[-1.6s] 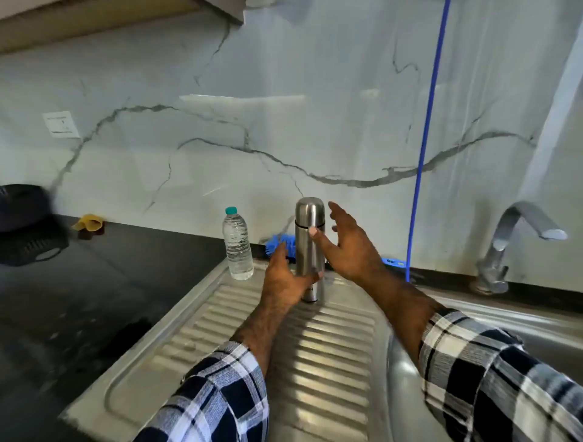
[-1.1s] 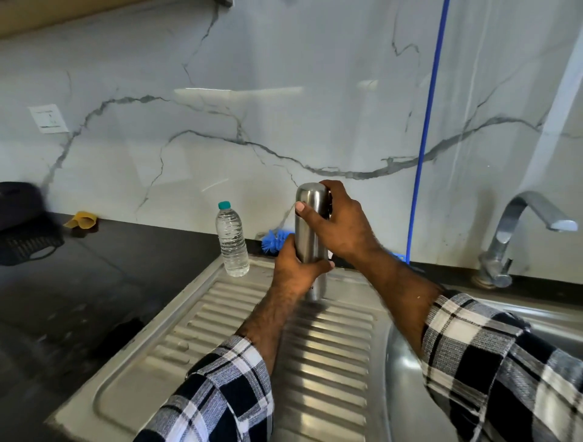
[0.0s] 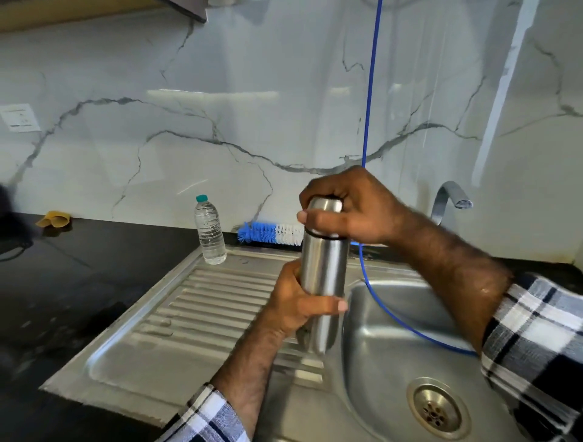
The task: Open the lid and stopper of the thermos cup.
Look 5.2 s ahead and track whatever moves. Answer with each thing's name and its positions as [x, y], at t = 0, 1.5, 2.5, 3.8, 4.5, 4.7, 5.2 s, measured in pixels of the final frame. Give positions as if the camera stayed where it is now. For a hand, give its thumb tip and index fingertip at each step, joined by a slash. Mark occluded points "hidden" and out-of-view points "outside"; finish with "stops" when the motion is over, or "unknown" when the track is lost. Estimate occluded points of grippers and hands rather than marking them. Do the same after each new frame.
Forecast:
steel thermos body: [322, 287] [298, 272] [246, 251] [351, 293] [341, 297] stops
steel thermos lid: [325, 214] [298, 211] [300, 245] [302, 280] stops
black thermos stopper: hidden hidden [228, 193] [391, 225] [378, 231] [375, 237] [372, 235]
left hand: [344, 304]/[329, 283] [324, 279]/[291, 250] [271, 254]/[238, 239] [377, 317]/[355, 286] [366, 320]/[349, 286] [364, 322]/[347, 286] [362, 319]/[345, 283]
right hand: [299, 215]/[307, 214] [296, 230]/[281, 214] [295, 260]/[300, 237] [359, 216]/[384, 227] [362, 235]/[369, 219] [382, 247]/[361, 220] [373, 242]/[362, 221]

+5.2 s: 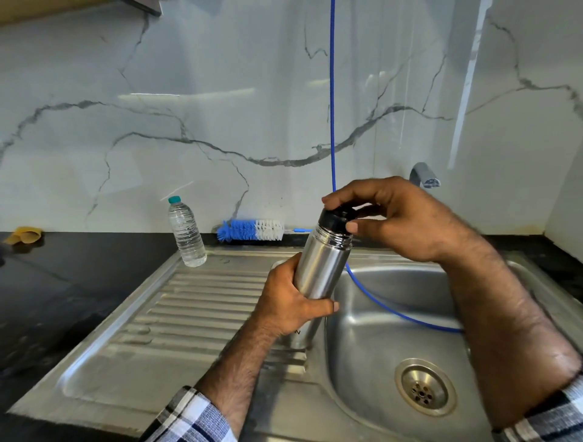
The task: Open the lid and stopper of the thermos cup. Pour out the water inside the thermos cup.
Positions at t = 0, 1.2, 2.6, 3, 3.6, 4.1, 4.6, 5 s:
steel thermos body: [314, 285] [251, 255] [292, 261] [415, 274] [471, 334] [460, 350] [463, 354] [476, 364]
black thermos stopper: [336, 219] [322, 223] hidden [262, 295] stops
left hand: [338, 305]/[321, 271] [278, 270]/[253, 245] [321, 276]/[297, 256] [443, 303]/[412, 258] [389, 288]/[376, 274] [392, 294]/[377, 280] [391, 299]/[378, 286] [395, 305]/[381, 297]
right hand: [341, 226]/[328, 206] [315, 236]/[322, 212] [338, 224]/[337, 226] [410, 263]/[412, 238] [428, 324]/[446, 308] [430, 353]/[439, 325] [429, 363]/[436, 336] [428, 368]/[437, 342]

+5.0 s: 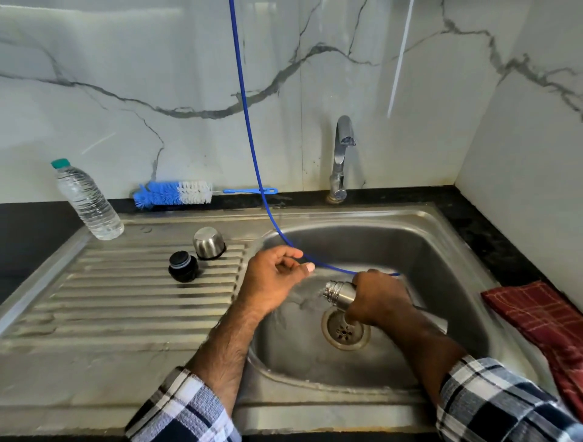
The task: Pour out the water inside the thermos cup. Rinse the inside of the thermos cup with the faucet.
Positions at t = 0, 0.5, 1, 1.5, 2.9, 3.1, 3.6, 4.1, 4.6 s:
steel thermos body: [383, 308] [389, 300] [390, 290] [388, 280] [335, 262] [337, 262] [338, 259] [336, 262] [337, 255]
chrome faucet lever: [341, 183] [341, 183] [341, 183] [341, 183] [329, 193] stops
left hand: [313, 266]/[303, 258] [311, 254]/[301, 246] [310, 252]/[301, 244] [314, 258]/[304, 249] [324, 193]/[324, 193] [306, 201]/[315, 198] [293, 227]/[302, 226] [296, 236]/[305, 232] [296, 231]/[304, 230]
right hand: [343, 316]/[354, 292] [349, 307]/[360, 287] [344, 297]/[353, 276] [345, 290]/[350, 275] [321, 258]/[332, 242] [322, 256]/[335, 241] [324, 253]/[339, 236] [322, 256]/[339, 244] [320, 248]/[339, 237]

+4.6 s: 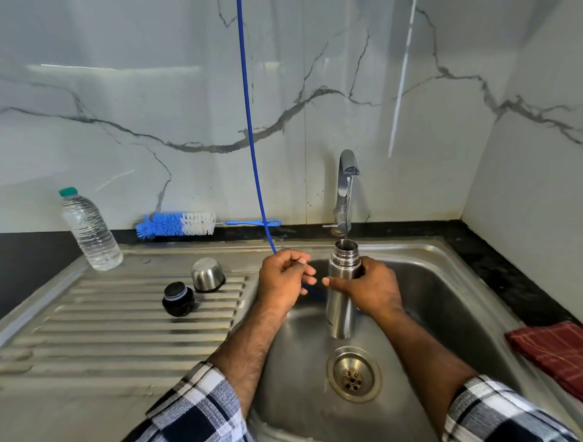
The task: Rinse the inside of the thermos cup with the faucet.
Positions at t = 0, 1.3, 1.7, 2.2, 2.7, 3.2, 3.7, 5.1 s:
steel thermos body: [343, 290] [342, 288] [343, 289] [343, 289] [345, 288] [347, 284] [350, 283] [94, 219]
chrome faucet lever: [330, 225] [330, 225] [330, 225] [330, 225] [330, 225] [336, 221] [344, 215] [344, 215]
left hand: [299, 263]/[307, 261] [294, 263]/[300, 260] [294, 263]/[300, 260] [294, 262]/[300, 260] [305, 236]/[310, 231] [314, 196]/[331, 207] [306, 239]/[312, 230] [137, 236]/[96, 219]
right hand: [325, 282]/[344, 270] [326, 282]/[344, 268] [326, 283]/[344, 269] [325, 282]/[343, 268] [327, 281]/[345, 266] [330, 278]/[348, 263] [331, 272]/[350, 260] [216, 227]/[220, 223]

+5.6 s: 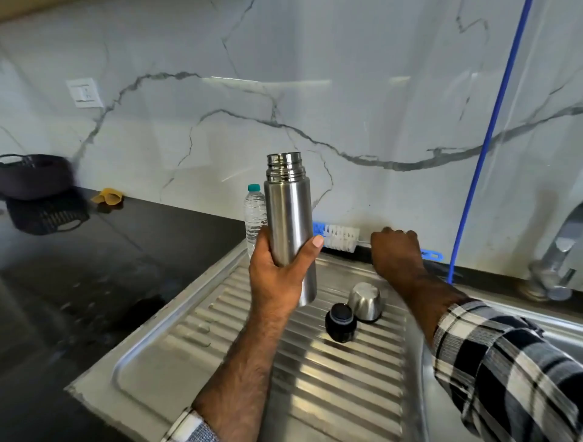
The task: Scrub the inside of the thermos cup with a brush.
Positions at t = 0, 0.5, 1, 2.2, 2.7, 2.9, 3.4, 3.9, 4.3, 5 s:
steel thermos body: [291, 228] [327, 241] [466, 308] [438, 315] [433, 308] [449, 313] [475, 328] [470, 318] [465, 344] [461, 356]
blue and white bottle brush: [344, 238] [396, 164] outside outside outside outside outside outside outside outside
left hand: [321, 240]/[289, 225] [359, 258]/[327, 234] [515, 344]/[464, 308] [481, 346]/[436, 300] [473, 342]/[433, 297] [484, 354]/[447, 305] [517, 377]/[468, 319] [504, 373]/[469, 305] [477, 391]/[461, 308] [464, 400]/[456, 315]
right hand: [384, 249]/[380, 246] [435, 198]/[434, 194] outside outside outside unknown

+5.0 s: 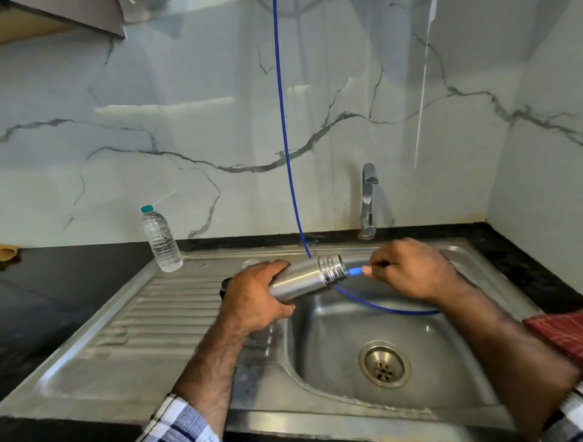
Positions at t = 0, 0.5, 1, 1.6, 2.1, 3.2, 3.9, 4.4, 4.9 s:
blue and white bottle brush: [353, 272] [355, 284] [351, 264] [353, 267] [354, 255] [347, 256] [355, 260] [348, 254] [346, 264]
left hand: [297, 307]/[288, 258] [292, 315]/[290, 266] [290, 318]/[282, 268] [291, 322]/[286, 269] [295, 315]/[285, 272] [290, 319]/[282, 274] [293, 324]/[288, 278] [292, 318]/[282, 274] [289, 318]/[280, 267]
right hand: [362, 267]/[379, 277] [365, 273]/[396, 292] [378, 255]/[381, 252] [379, 252]/[391, 260] [373, 252]/[375, 245] [371, 247]/[368, 239] [380, 236]/[388, 246] [368, 236]/[380, 239] [355, 250]/[374, 257]

